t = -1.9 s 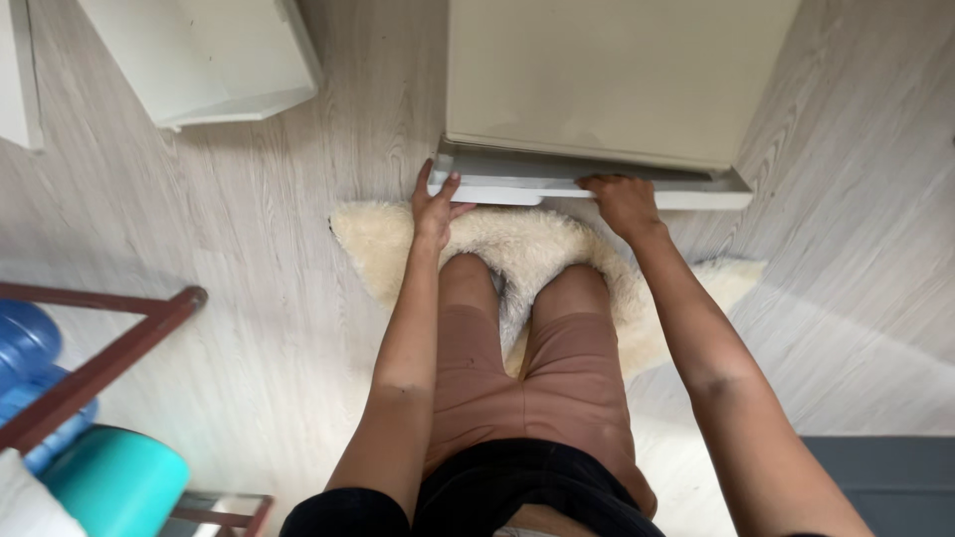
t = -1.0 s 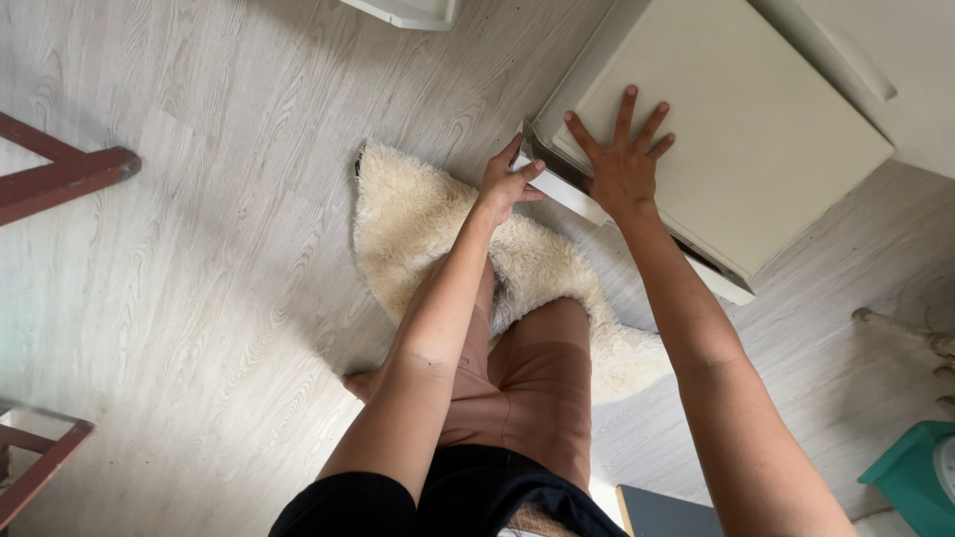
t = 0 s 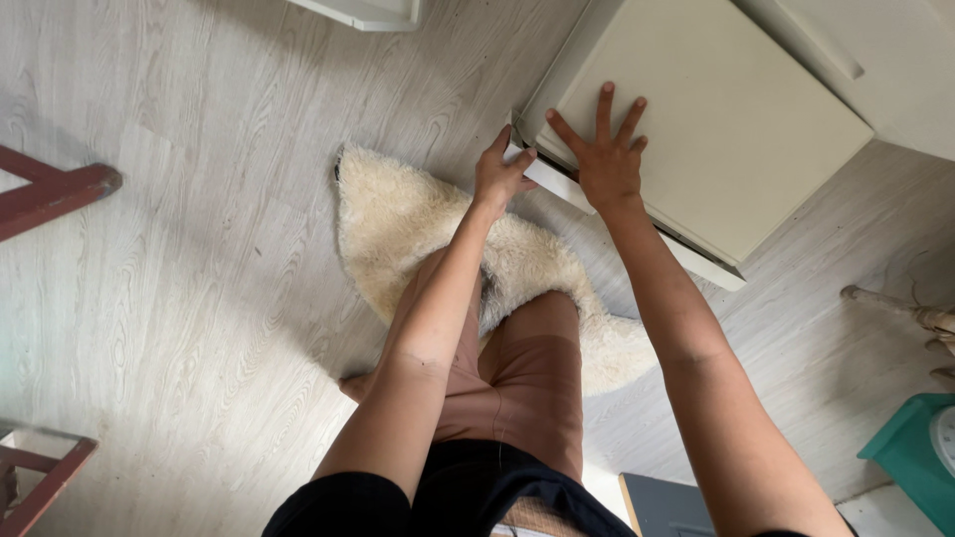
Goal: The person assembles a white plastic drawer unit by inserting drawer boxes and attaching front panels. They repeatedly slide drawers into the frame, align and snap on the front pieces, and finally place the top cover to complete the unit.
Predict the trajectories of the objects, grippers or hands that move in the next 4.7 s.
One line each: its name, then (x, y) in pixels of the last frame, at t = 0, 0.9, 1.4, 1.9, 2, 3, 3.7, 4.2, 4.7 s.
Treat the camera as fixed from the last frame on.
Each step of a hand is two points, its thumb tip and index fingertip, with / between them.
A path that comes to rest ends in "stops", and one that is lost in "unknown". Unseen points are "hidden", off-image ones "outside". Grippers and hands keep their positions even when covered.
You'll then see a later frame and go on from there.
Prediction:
white plastic drawer box: (698, 122) (738, 128) stops
white drawer front panel: (624, 213) (620, 206) (622, 203) (610, 199) (610, 196) (620, 203) (609, 200) (632, 202) (636, 207)
left hand: (534, 153)/(509, 124) (512, 156)/(536, 143) (513, 141)/(537, 135) (621, 218)/(639, 204) (661, 240)/(676, 228) (631, 217)/(650, 208) (624, 209)/(648, 206) (525, 152)/(546, 143) (511, 143)/(536, 130)
right hand: (588, 162)/(550, 112) (701, 269)/(712, 252) (700, 268)/(709, 255) (693, 269)/(709, 256) (696, 268)/(714, 255) (676, 253)/(693, 235) (663, 237)/(670, 222) (608, 197)/(612, 177) (589, 185)/(592, 162)

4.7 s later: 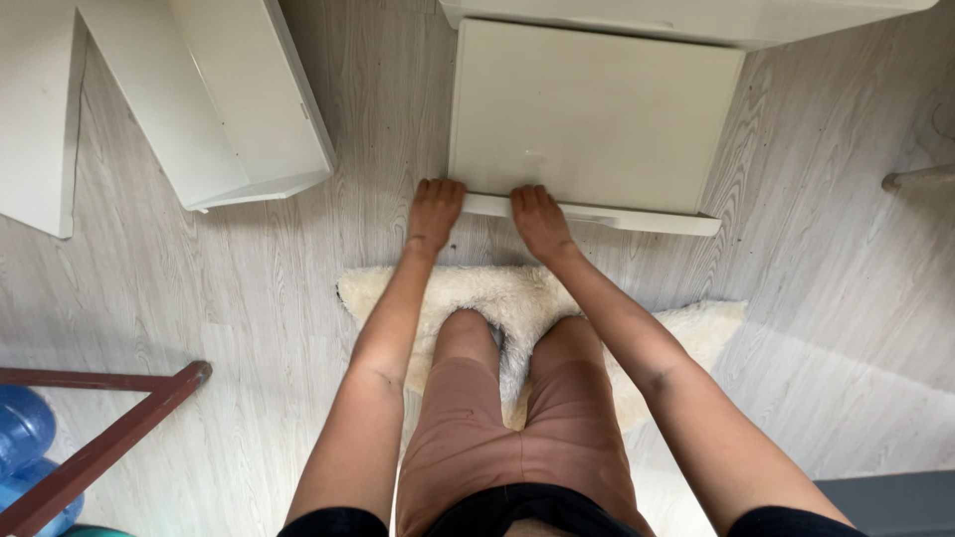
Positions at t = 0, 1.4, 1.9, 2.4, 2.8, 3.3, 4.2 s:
white plastic drawer box: (591, 116) (591, 116) (596, 132) outside outside (852, 319) (754, 334)
white drawer front panel: (577, 213) (560, 209) (548, 221) (728, 293) (722, 383) (706, 373) (664, 368)
left hand: (443, 211)/(457, 192) (506, 210)/(522, 174) (572, 216)/(591, 184) (695, 290)/(699, 244) (583, 226)/(564, 153) (535, 260)/(556, 216) (459, 271)/(472, 237)
right hand: (527, 214)/(519, 195) (618, 233)/(620, 204) (648, 238)/(653, 214) (708, 335)/(765, 287) (684, 334)/(686, 329) (678, 378)/(707, 346) (911, 415)/(906, 377)

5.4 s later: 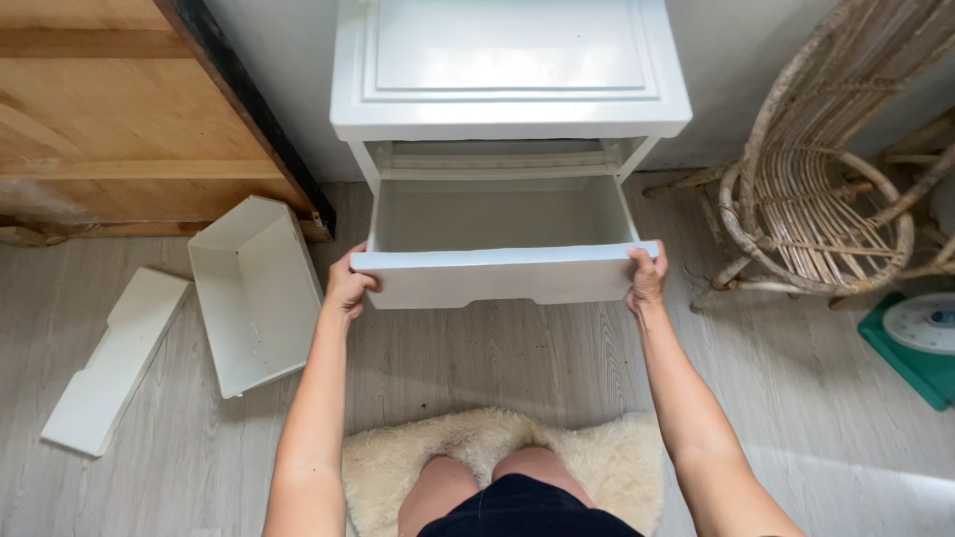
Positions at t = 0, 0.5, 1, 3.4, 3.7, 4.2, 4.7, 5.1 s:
white drawer front panel: (504, 276) (500, 257) (504, 212) hidden (479, 234) stops
white plastic drawer box: (257, 294) (257, 294) (257, 294) (257, 294) (257, 294) (217, 374) (416, 402) (523, 381)
white drawer front panel: (116, 361) (116, 361) (116, 361) (101, 385) (237, 269) (379, 366) (633, 329) (717, 373)
left hand: (376, 287)/(372, 241) (392, 266)/(387, 247) (392, 207)/(359, 205) (207, 464)/(175, 451) (203, 408)/(171, 405) (184, 414)/(195, 416) (352, 361)/(360, 359) (549, 386)/(547, 376)
right hand: (634, 248)/(642, 248) (643, 242)/(628, 238) (612, 199)/(628, 183) (166, 383)/(133, 350) (264, 251)/(282, 230) (419, 367)/(409, 328) (686, 358)/(637, 324) (720, 372)/(711, 346)

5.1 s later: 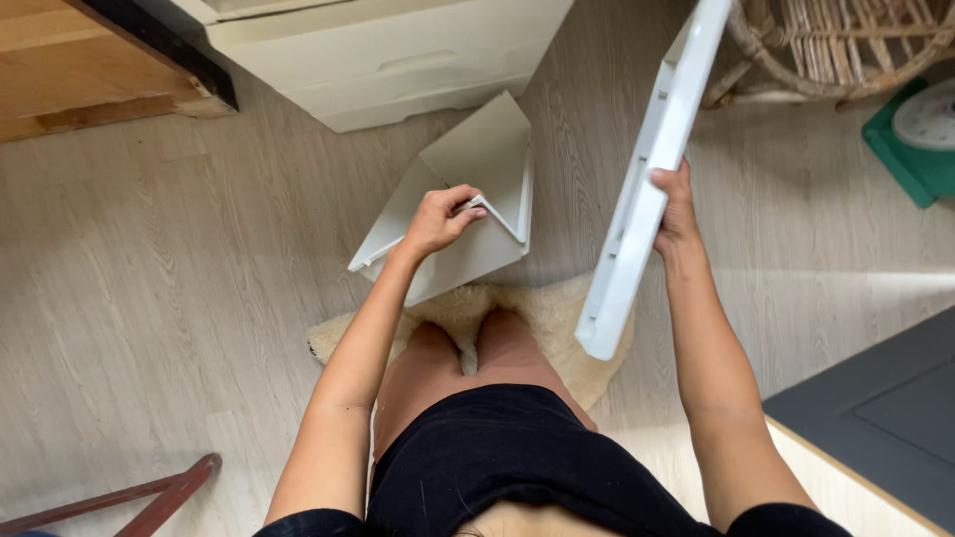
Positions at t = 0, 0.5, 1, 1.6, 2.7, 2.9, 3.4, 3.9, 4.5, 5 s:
white plastic drawer box: (455, 209) (464, 226) (404, 174) (484, 182) (501, 173) stops
white drawer front panel: (654, 172) (607, 179) (534, 197) (597, 142) (557, 172) (617, 122) (585, 214) (509, 246) (516, 242) (513, 238)
left hand: (483, 211)/(482, 201) (472, 206)/(477, 198) (442, 173)/(449, 165) (386, 186)/(398, 175) (376, 171)/(392, 167) (405, 175)/(399, 163) (434, 266)/(438, 250) (379, 278)/(382, 271) stops
right hand: (660, 172)/(658, 149) (620, 294)/(643, 205) (548, 249)/(517, 213) (593, 214)/(587, 152) (544, 229)/(515, 180) (560, 181)/(629, 125) (600, 222)/(639, 212) (656, 258)/(650, 247) (656, 239)/(650, 226) (653, 231)/(646, 221)

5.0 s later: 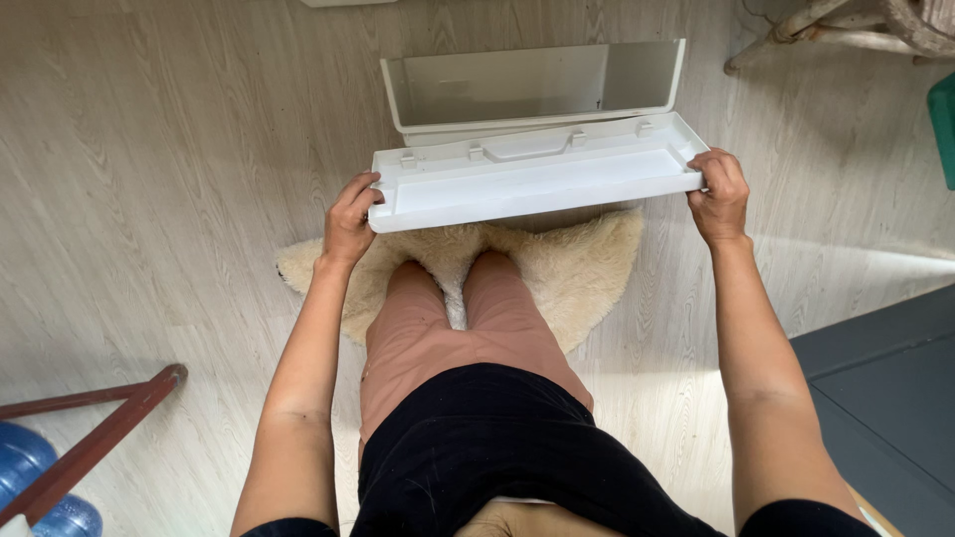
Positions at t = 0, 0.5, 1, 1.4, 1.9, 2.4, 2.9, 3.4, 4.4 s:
white drawer front panel: (534, 173) (531, 177) (529, 170) (531, 165) (527, 189) (538, 168) (538, 164) (536, 165) (548, 155)
left hand: (380, 207)/(378, 200) (368, 222)/(369, 213) (371, 219)/(365, 211) (368, 216)/(363, 219) (368, 223)/(369, 212) (379, 213)/(376, 208) (380, 213)/(376, 206) (380, 215)/(376, 210) (399, 179)/(385, 163)
right hand: (697, 177)/(693, 166) (688, 177)/(691, 171) (685, 182)/(687, 179) (678, 193)/(698, 193) (676, 216)/(684, 196) (691, 189)/(698, 163) (695, 177)/(701, 153) (694, 174)/(701, 153) (718, 119)/(729, 96)

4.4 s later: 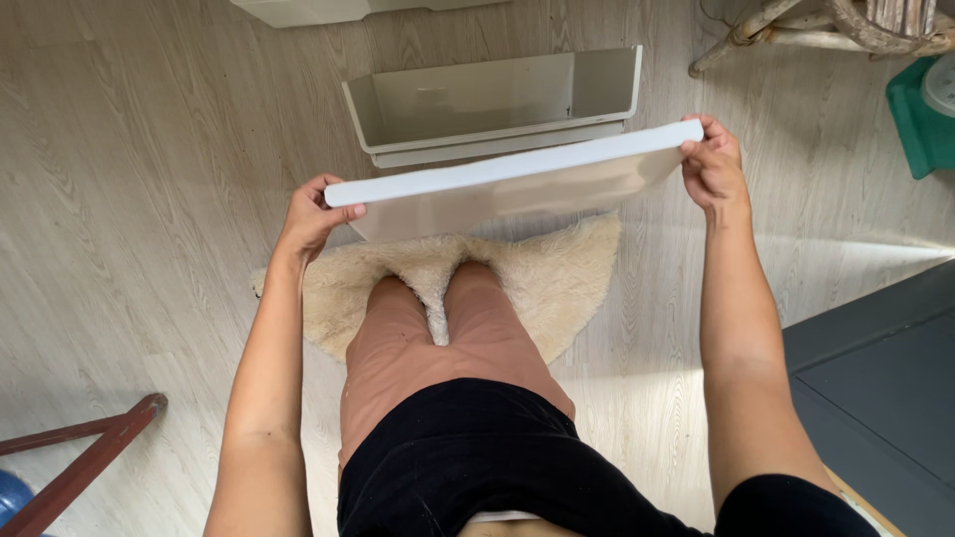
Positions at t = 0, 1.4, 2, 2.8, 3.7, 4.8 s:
white plastic drawer box: (492, 104) (475, 55) (454, 111) (413, 102) stops
white drawer front panel: (515, 179) (494, 111) (466, 194) (436, 190) (433, 189) (443, 192)
left hand: (364, 206)/(350, 190) (366, 98)/(348, 82) (347, 209)/(327, 174) (315, 207)/(317, 194) (324, 221)/(326, 193) (321, 220)/(332, 206)
right hand: (681, 141)/(691, 118) (628, 36)/(634, 35) (592, 194)/(592, 176) (538, 199)/(548, 183) (535, 188)/(545, 165) (537, 183)/(546, 166)

